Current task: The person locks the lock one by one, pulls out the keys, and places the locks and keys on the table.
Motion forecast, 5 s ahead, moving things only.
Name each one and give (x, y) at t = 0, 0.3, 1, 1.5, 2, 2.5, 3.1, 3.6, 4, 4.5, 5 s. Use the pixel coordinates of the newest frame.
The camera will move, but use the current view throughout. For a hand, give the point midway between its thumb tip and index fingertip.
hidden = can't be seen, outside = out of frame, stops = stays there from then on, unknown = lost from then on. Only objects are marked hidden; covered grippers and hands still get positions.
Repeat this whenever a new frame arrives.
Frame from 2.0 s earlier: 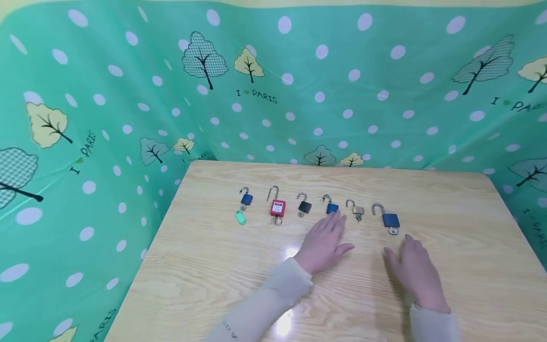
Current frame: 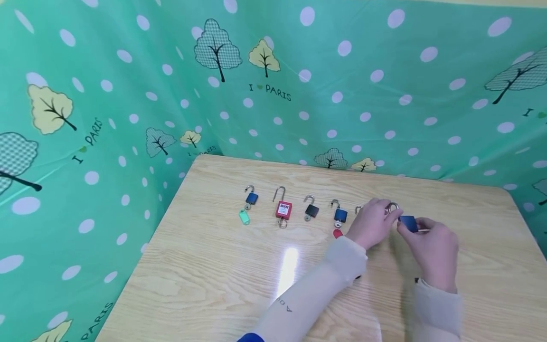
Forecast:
large blue padlock: (408, 222) (397, 217) (369, 212) (352, 210) (350, 209) (350, 211) (354, 211) (357, 205) (344, 203) (353, 199) (367, 196)
silver keys of the large blue padlock: hidden (410, 225) (373, 226) hidden hidden hidden hidden hidden (354, 212) (353, 215) (372, 226)
left hand: (397, 206) (390, 200) (365, 190) (347, 188) (345, 193) (346, 195) (349, 200) (350, 196) (345, 190) (352, 190) (366, 188)
right hand: (407, 225) (396, 220) (367, 213) (350, 210) (348, 208) (348, 210) (350, 209) (354, 206) (347, 212) (351, 212) (372, 228)

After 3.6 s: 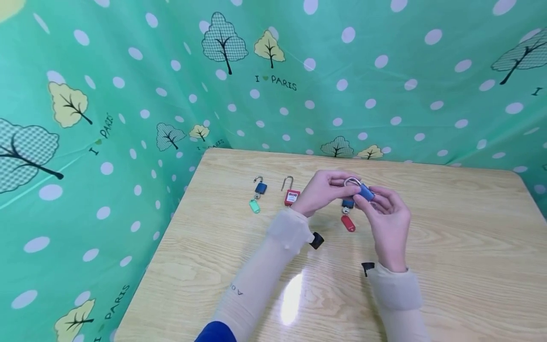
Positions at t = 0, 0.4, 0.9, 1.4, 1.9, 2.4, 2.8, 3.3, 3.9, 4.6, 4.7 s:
large blue padlock: (364, 191) (352, 190) (360, 186) (374, 183) (393, 198) (405, 206) stops
silver keys of the large blue padlock: hidden (361, 199) (361, 202) (382, 212) (400, 226) (409, 226) (410, 234) (412, 229) (410, 231) stops
left hand: (358, 183) (352, 178) (359, 178) (374, 175) (394, 192) (403, 203) (404, 196) (386, 186) (369, 193) (370, 198) (371, 199)
right hand: (362, 193) (354, 199) (358, 199) (380, 214) (398, 225) (406, 231) (409, 236) (414, 225) (378, 211) (373, 208) (375, 207)

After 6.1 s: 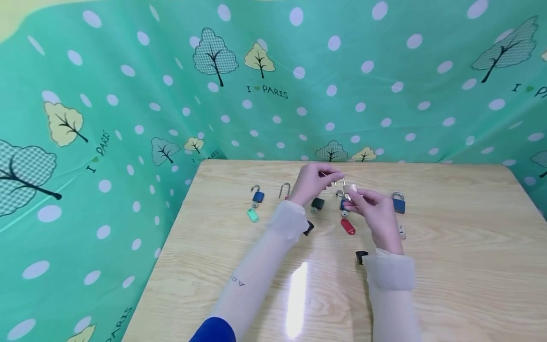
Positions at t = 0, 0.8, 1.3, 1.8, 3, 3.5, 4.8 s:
small keys of the brass padlock: (360, 202) (349, 199) (341, 198) (338, 198) stops
right hand: (349, 191) (346, 191) (341, 192) (339, 192) (339, 189) (340, 186) (342, 182)

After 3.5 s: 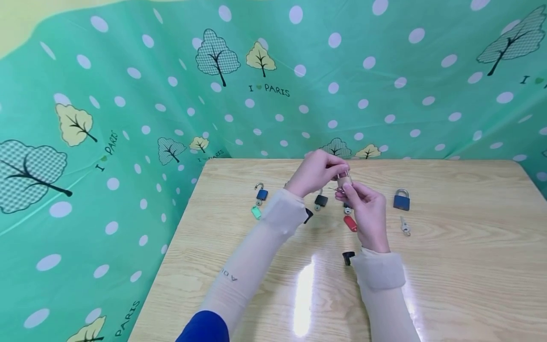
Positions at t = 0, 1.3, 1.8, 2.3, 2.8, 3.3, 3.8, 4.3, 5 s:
small brass padlock: (344, 181) (344, 179) (340, 180) (338, 180) (333, 177) (337, 173) (343, 168) (343, 155) (368, 174)
small keys of the brass padlock: (339, 192) (340, 192) (339, 192) (338, 192) (336, 192) (340, 185) (345, 180) (358, 185) (380, 199)
left hand: (348, 169) (349, 171) (345, 170) (343, 174) (336, 167) (342, 172) (342, 160) (347, 153) (370, 174)
right hand: (341, 183) (344, 179) (341, 180) (339, 181) (333, 181) (339, 181) (344, 181) (357, 186) (379, 202)

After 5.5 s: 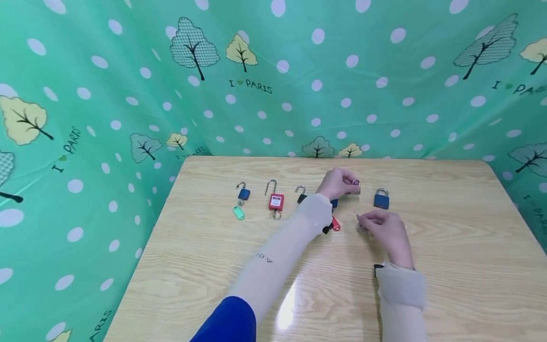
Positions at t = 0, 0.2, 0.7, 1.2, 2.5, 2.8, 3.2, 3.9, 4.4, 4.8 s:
small blue padlock: (334, 202) (334, 202) (334, 202) (334, 202) (335, 202) (335, 204) (334, 203) (332, 190) (329, 188) (328, 188)
key with red tag: (336, 223) (336, 223) (336, 223) (336, 223) (335, 223) (334, 223) (335, 225) (331, 209) (323, 210) (323, 207)
left hand: (358, 188) (359, 192) (356, 196) (354, 189) (332, 199) (333, 201) (332, 201) (322, 185) (321, 178) (320, 173)
right hand: (359, 217) (363, 222) (364, 224) (367, 223) (335, 209) (337, 209) (336, 210) (333, 189) (327, 190) (325, 190)

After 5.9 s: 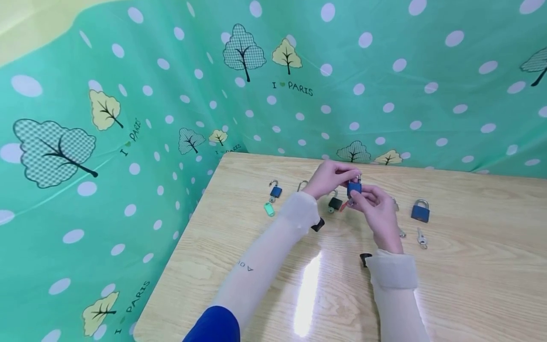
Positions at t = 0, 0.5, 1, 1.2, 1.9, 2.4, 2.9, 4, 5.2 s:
small blue padlock: (355, 188) (357, 186) (358, 187) (360, 191) (370, 188) (368, 190) (367, 189) (369, 207) (368, 205)
key with red tag: (345, 205) (350, 206) (352, 207) (356, 212) (362, 212) (367, 218) (380, 228) (375, 237) (382, 239)
left hand: (359, 174) (362, 173) (362, 177) (363, 179) (371, 180) (369, 178) (371, 180) (371, 200) (354, 197)
right hand: (353, 189) (357, 187) (359, 188) (361, 191) (370, 190) (367, 203) (377, 215) (374, 224) (379, 225)

